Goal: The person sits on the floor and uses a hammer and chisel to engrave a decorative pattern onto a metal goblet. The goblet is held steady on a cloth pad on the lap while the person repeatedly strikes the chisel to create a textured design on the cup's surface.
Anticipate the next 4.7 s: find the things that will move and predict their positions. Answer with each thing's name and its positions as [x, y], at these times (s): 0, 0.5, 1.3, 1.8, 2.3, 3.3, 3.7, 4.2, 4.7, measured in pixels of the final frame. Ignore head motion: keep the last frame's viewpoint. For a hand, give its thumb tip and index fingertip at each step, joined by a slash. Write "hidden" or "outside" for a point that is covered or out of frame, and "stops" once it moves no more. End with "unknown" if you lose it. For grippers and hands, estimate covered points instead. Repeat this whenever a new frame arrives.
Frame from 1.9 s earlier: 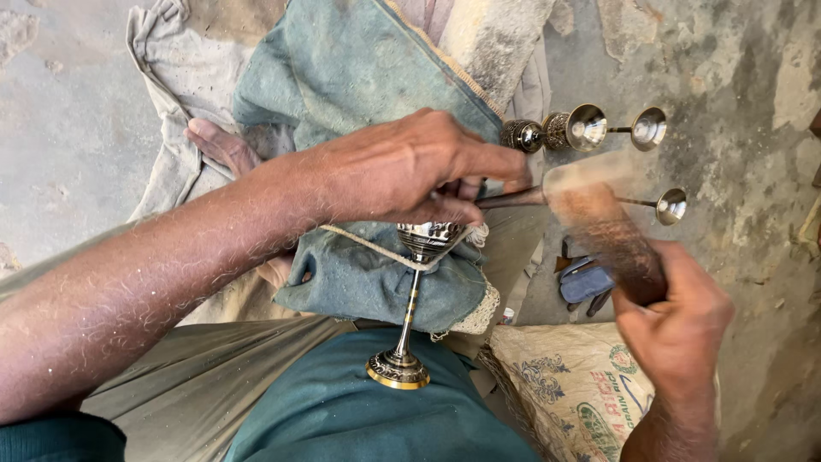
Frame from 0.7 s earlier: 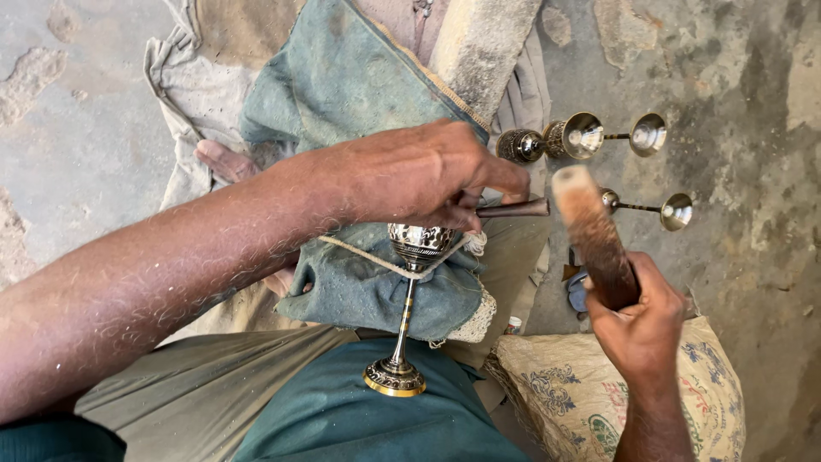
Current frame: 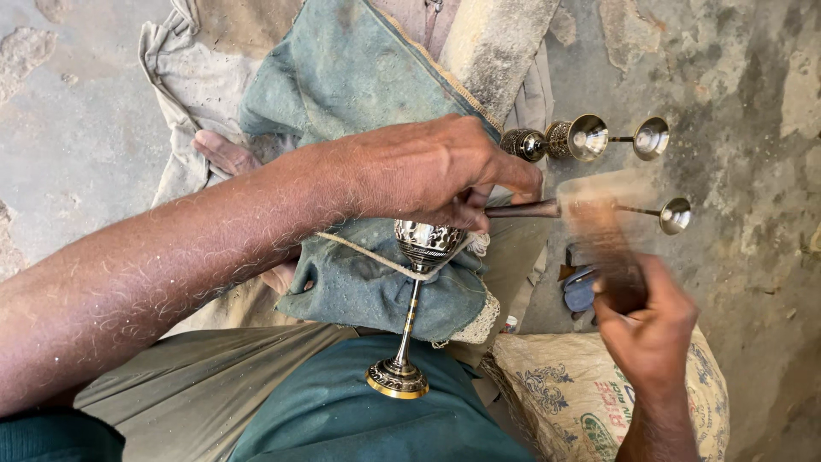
wooden mallet stick: [605, 244] [613, 245] [595, 256] [616, 238] [649, 236] [668, 281] [648, 316] [667, 317] [562, 288]
metal chisel: [513, 209] [513, 212] [520, 209] [519, 206] [520, 204] [516, 218] [518, 237] [511, 218] [506, 226]
left hand: [478, 235]/[536, 189] [478, 236]/[543, 191] [486, 231]/[548, 188] [493, 232]/[541, 193] [495, 228]/[558, 183] [483, 237]/[534, 208] [495, 249]/[550, 238] [481, 239]/[526, 203] [474, 244]/[533, 214]
right hand: [597, 292]/[602, 265] [606, 281]/[619, 261] [587, 292]/[597, 272] [580, 289]/[591, 271] [595, 281]/[616, 260] [575, 305]/[603, 286] [559, 306]/[576, 305] [561, 318]/[588, 311] [529, 327]/[549, 315]

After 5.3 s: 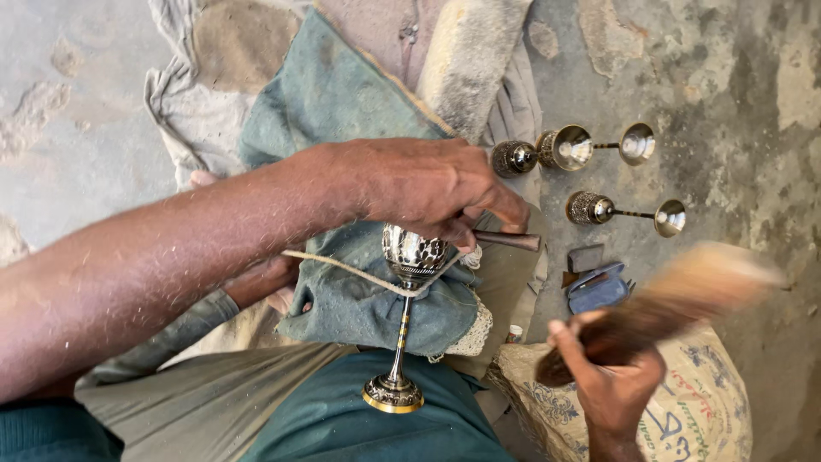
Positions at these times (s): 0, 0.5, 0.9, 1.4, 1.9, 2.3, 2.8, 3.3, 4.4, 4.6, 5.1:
wooden mallet stick: [654, 314] [658, 305] [577, 291] [639, 313] [592, 234] [660, 277] [653, 176] [589, 162] [708, 218] [744, 193] [594, 179]
metal chisel: [495, 237] [497, 237] [498, 237] [499, 222] [454, 188] [469, 188] [489, 184] [472, 172] [431, 206] [422, 201] [434, 197]
left hand: [474, 263]/[531, 229] [484, 268]/[552, 234] [470, 256]/[526, 226] [487, 236]/[533, 222] [449, 225]/[446, 191] [457, 225]/[461, 189] [475, 222]/[487, 179] [466, 212]/[478, 165] [443, 241]/[416, 214] [439, 238]/[407, 208] [440, 238]/[433, 185]
right hand: [568, 323]/[584, 318] [573, 323]/[589, 315] [553, 333]/[568, 316] [553, 332]/[575, 317] [514, 311]/[524, 283] [542, 299]/[575, 278] [589, 243]/[607, 213] [586, 242]/[603, 207] [655, 227]/[706, 169] [624, 253]/[680, 205] [645, 255]/[656, 192]

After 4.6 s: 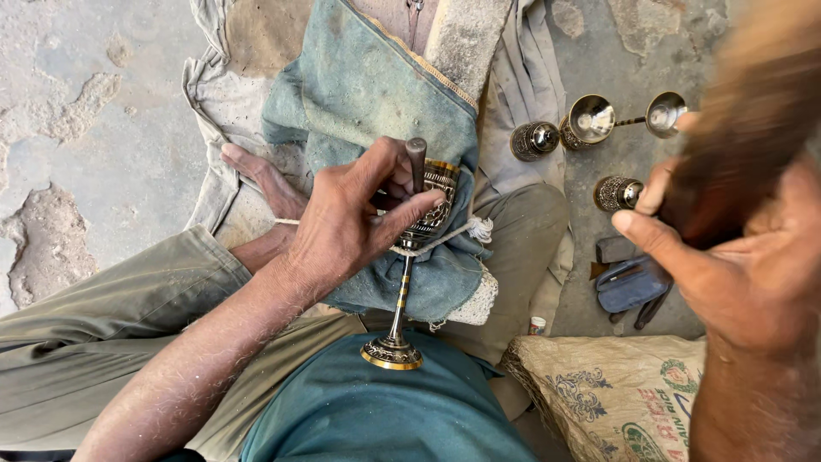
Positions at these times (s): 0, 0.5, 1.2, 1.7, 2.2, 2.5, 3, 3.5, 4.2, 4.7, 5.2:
wooden mallet stick: [750, 128] [579, 125] [627, 116] [564, 167] [578, 164] [588, 150] [554, 135] [518, 132] [526, 146] [709, 150] [579, 141]
metal chisel: [417, 168] [429, 164] [435, 170] [442, 170] [442, 175] [412, 171] [396, 173] [400, 184] [393, 190] [422, 164] [436, 156]
left hand: [435, 205]/[403, 175] [437, 205]/[427, 151] [438, 206]/[433, 155] [437, 207]/[445, 152] [440, 207]/[443, 154] [430, 195]/[421, 153] [421, 202]/[387, 181] [419, 205]/[396, 171] [419, 204]/[390, 198] [426, 207]/[417, 167] [434, 207]/[434, 153]
right hand: [627, 210]/[681, 150] [641, 202]/[643, 129] [626, 200]/[620, 128] [623, 212]/[624, 143] [626, 212]/[626, 141] [645, 217]/[657, 153] [657, 202]/[644, 117] [629, 181]/[598, 111] [629, 190]/[612, 107] [618, 230]/[644, 182] [653, 208]/[657, 157]

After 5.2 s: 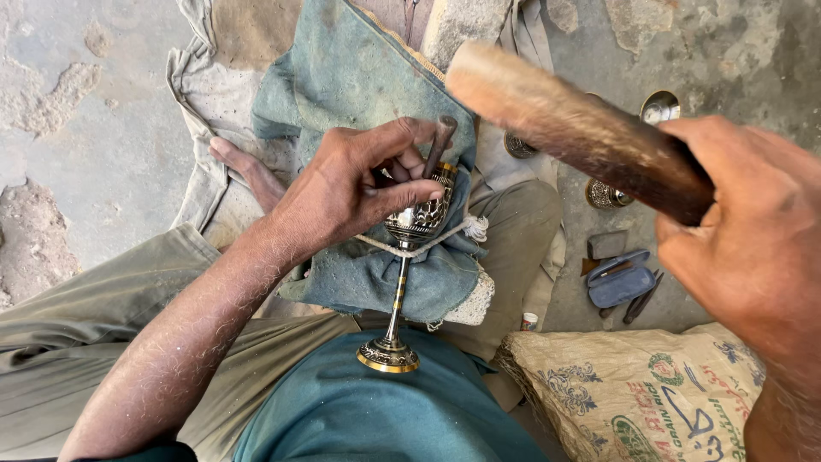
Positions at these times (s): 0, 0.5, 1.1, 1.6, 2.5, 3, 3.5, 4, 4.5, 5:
wooden mallet stick: [584, 132] [564, 155] [672, 108] [576, 156] [586, 69] [481, 50] [499, 102] [490, 82] [562, 49] [598, 53]
metal chisel: [437, 148] [442, 160] [449, 159] [446, 162] [373, 155] [387, 153] stops
left hand: [434, 200]/[435, 145] [440, 202]/[430, 166] [441, 202]/[450, 149] [443, 199]/[454, 147] [404, 187]/[371, 175] [409, 184]/[387, 149] [414, 183]/[395, 150] [412, 182]/[395, 137] [413, 185]/[398, 142] [415, 182]/[390, 153]
right hand: [657, 201]/[663, 149] [648, 204]/[647, 153] [625, 187]/[642, 158] [642, 192]/[648, 150] [648, 145]/[650, 82] [622, 129]/[563, 54] [610, 111]/[552, 47] [621, 129]/[566, 45] [620, 117]/[572, 47] [598, 119]/[570, 34]

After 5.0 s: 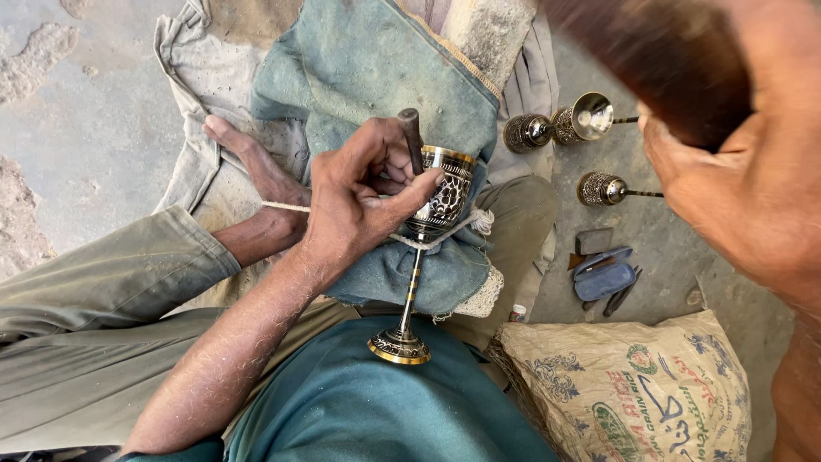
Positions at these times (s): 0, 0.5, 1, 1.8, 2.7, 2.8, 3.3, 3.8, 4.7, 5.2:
wooden mallet stick: [661, 62] [737, 48] [571, 90] [597, 69] [648, 77] [580, 115] [609, 84] [724, 82] [652, 88] [611, 119]
metal chisel: [414, 142] [423, 141] [432, 137] [437, 134] [440, 135] [444, 134] [440, 138] [439, 138] [446, 171] [421, 171]
left hand: [434, 174]/[410, 143] [435, 181]/[421, 136] [442, 179]/[433, 129] [446, 176]/[441, 120] [444, 177]/[446, 120] [444, 177]/[442, 124] [443, 176]/[443, 125] [442, 181]/[435, 130] [452, 212]/[432, 183] [442, 201]/[423, 161]
right hand: [648, 126]/[638, 40] [711, 140]/[667, 85] [693, 152]/[681, 106] [685, 144]/[684, 101] [660, 158]/[657, 111] [674, 166]/[659, 114] [673, 165]/[668, 115] [666, 146]/[676, 81] [645, 184]/[673, 149] [680, 189]/[717, 144]

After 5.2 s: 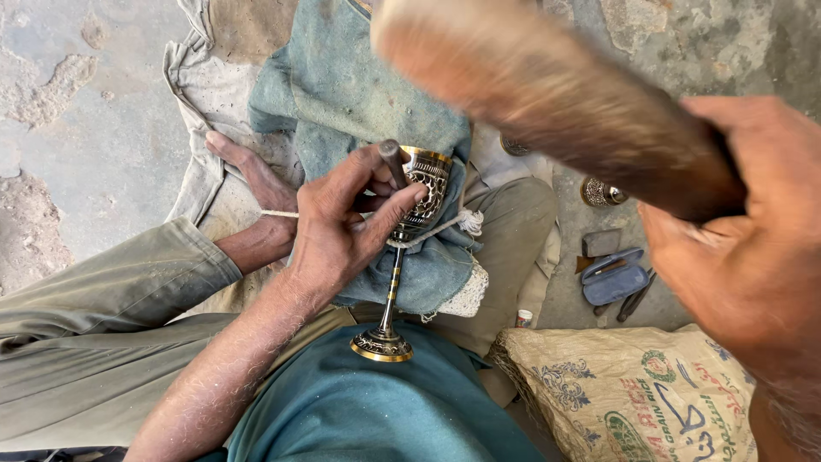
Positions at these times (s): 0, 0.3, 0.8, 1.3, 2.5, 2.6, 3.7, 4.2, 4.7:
wooden mallet stick: [564, 103] [561, 79] [574, 84] [588, 86] [662, 63] [719, 133] [603, 111] [584, 121] [581, 130]
metal chisel: [396, 167] [393, 173] [371, 168] [404, 141] [369, 149] [387, 116] [447, 145] [437, 138] [443, 134]
left hand: [418, 196]/[398, 156] [414, 197]/[392, 175] [411, 190]/[376, 146] [419, 185]/[406, 125] [405, 173]/[380, 126] [407, 167]/[394, 119] [436, 188]/[446, 134] [433, 178]/[438, 123] [438, 177]/[445, 126]
right hand: [638, 168]/[668, 120] [642, 173]/[638, 107] [701, 183]/[683, 126] [664, 164]/[664, 108] [672, 121]/[688, 57] [658, 147]/[687, 82] [631, 205]/[633, 163] [662, 184]/[662, 143] [640, 193]/[637, 147]

